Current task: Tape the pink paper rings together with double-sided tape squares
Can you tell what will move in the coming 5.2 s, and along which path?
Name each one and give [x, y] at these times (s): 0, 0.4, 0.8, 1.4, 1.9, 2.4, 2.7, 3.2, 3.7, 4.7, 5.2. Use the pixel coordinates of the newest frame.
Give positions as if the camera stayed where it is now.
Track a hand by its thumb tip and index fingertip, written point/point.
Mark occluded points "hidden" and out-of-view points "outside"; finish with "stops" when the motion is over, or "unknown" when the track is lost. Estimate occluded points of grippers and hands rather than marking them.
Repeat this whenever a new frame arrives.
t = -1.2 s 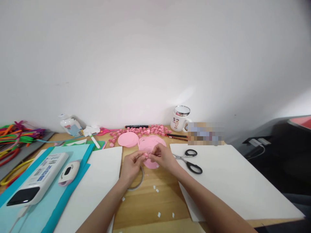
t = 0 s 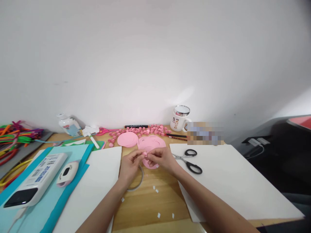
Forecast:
right hand: [146, 156]/[147, 159] [147, 157]/[147, 161] [147, 157]/[148, 162] [147, 158]/[147, 162] [146, 159]/[147, 162] [146, 158]/[147, 163] [147, 158]/[147, 162] [147, 158]/[148, 160] [147, 158]/[149, 159] [147, 158]/[152, 155] [147, 157]/[147, 156]

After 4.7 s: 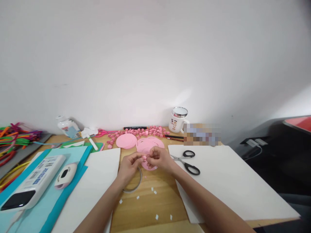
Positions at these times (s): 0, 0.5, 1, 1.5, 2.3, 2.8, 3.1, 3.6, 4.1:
small rolled pink paper flower: [144, 158] [143, 156] [144, 158] [143, 156] [143, 156] [141, 156] [143, 156] [141, 157] [124, 138]
left hand: [145, 158]/[148, 156] [144, 156]/[147, 155] [147, 159]/[149, 158] [145, 157]/[147, 157] [145, 157]/[147, 152] [144, 157]/[146, 152] [145, 155]/[147, 158] [141, 152]/[145, 161] [132, 150]/[133, 161]
right hand: [146, 160]/[151, 157] [145, 159]/[145, 157] [146, 157]/[147, 156] [145, 158]/[144, 156] [145, 159]/[144, 158] [146, 160]/[144, 156] [148, 159]/[144, 157] [147, 159]/[145, 161] [125, 140]/[125, 141]

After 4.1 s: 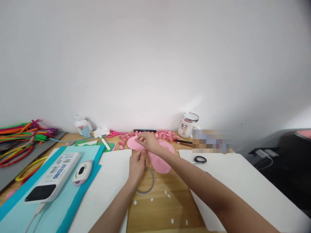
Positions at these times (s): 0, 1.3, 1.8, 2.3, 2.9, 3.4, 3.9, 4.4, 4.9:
pink paper spiral: [161, 164] [161, 164] [164, 162] [165, 162] [169, 153] [165, 161] [163, 170] [166, 172] [166, 172]
left hand: [146, 151]/[147, 162] [148, 156]/[151, 156] [150, 158]/[153, 157] [152, 159]/[155, 157] [158, 154]/[158, 153] [156, 154]/[155, 152] [155, 154]/[156, 155] [162, 160]/[160, 163] [162, 159]/[159, 163]
right hand: [137, 141]/[137, 141] [167, 147]/[165, 147] [166, 159]/[166, 157] [166, 158]/[169, 155] [172, 149]/[169, 147] [170, 151]/[165, 150] [166, 162]/[163, 158] [165, 160]/[163, 158] [166, 158]/[163, 156]

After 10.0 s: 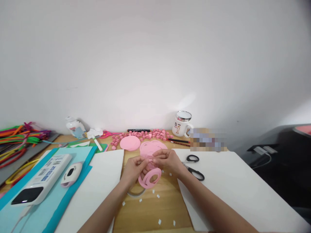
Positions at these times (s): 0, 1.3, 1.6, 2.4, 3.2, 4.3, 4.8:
pink paper spiral: [150, 177] [151, 178] [151, 178] [155, 180] [160, 191] [158, 182] [159, 175]
left hand: [152, 160]/[149, 166] [152, 160]/[150, 166] [153, 161]/[151, 166] [154, 164]/[154, 171] [155, 166]/[154, 180] [152, 162]/[154, 168] [152, 159]/[152, 170]
right hand: [154, 162]/[154, 157] [155, 162]/[152, 154] [154, 164]/[153, 156] [152, 169]/[158, 163] [150, 178]/[155, 160] [152, 160]/[148, 158] [155, 154]/[153, 153]

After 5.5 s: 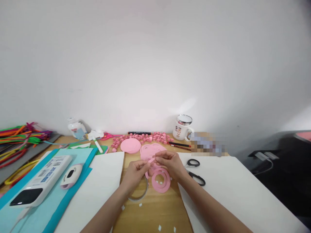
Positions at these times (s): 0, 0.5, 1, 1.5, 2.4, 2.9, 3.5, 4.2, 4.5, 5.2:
pink paper spiral: [160, 179] [160, 181] [160, 181] [157, 187] [156, 194] [152, 191] [153, 186] [154, 186] [154, 184] [157, 188]
smartphone: [207, 144] [207, 144] [207, 144] [207, 144] [207, 144] [199, 141] [205, 144] stops
left hand: [153, 164]/[153, 174] [153, 164]/[154, 173] [153, 164]/[155, 169] [153, 164]/[153, 173] [154, 168]/[153, 177] [146, 157]/[144, 166] [145, 156]/[145, 166] [147, 159]/[145, 167] [148, 160]/[147, 168] [152, 161]/[152, 171]
right hand: [157, 159]/[156, 156] [156, 160]/[157, 159] [157, 161]/[155, 157] [152, 170]/[155, 165] [150, 177]/[157, 166] [199, 150]/[201, 146] [199, 143]/[201, 135] [172, 153]/[172, 153] [147, 165]/[146, 162] [152, 165]/[151, 164]

